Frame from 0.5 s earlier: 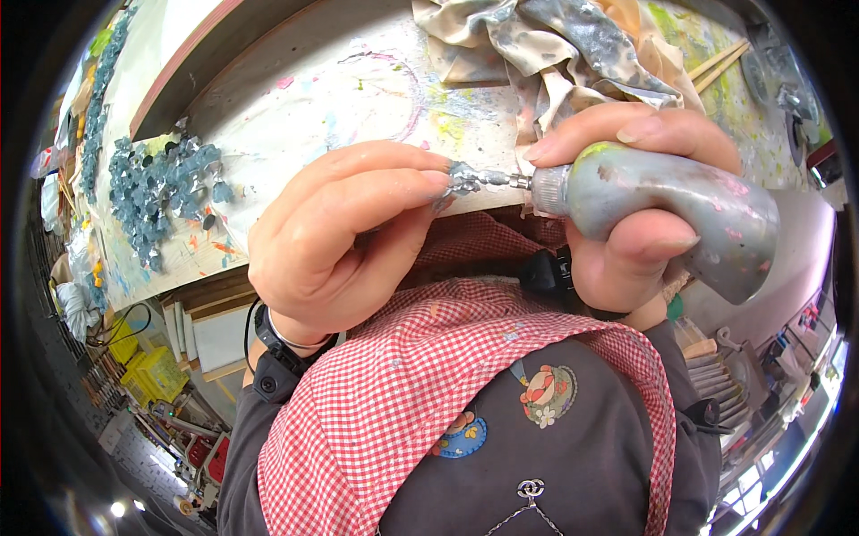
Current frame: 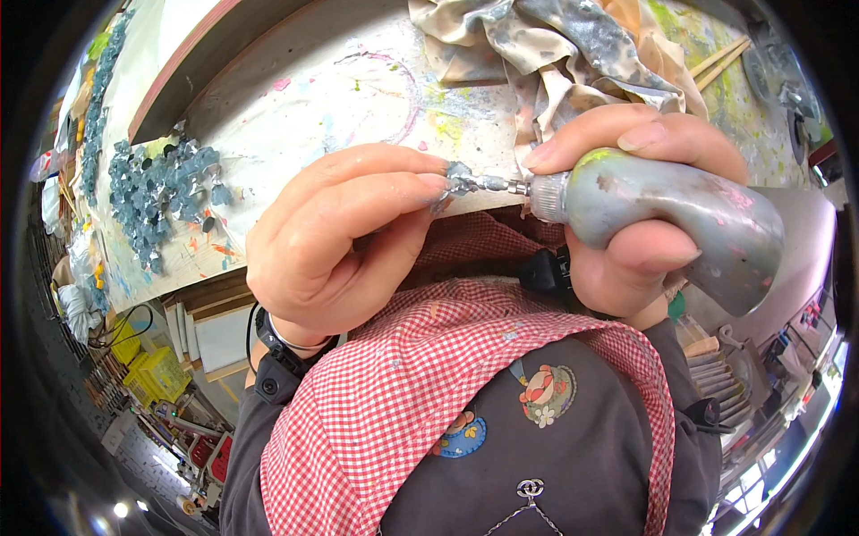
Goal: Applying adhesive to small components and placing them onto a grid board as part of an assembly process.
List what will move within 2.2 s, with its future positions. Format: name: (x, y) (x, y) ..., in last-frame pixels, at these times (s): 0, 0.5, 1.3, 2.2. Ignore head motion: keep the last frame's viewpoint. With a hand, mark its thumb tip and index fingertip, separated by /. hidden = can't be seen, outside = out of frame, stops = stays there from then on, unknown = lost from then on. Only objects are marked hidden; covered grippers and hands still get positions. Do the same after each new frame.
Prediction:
gray squeeze glue bottle: (660, 204) (660, 203) (659, 221) (670, 193)
right hand: (691, 311)/(653, 112) (694, 303)/(650, 105) (710, 304)/(659, 109) (708, 259)/(647, 88)

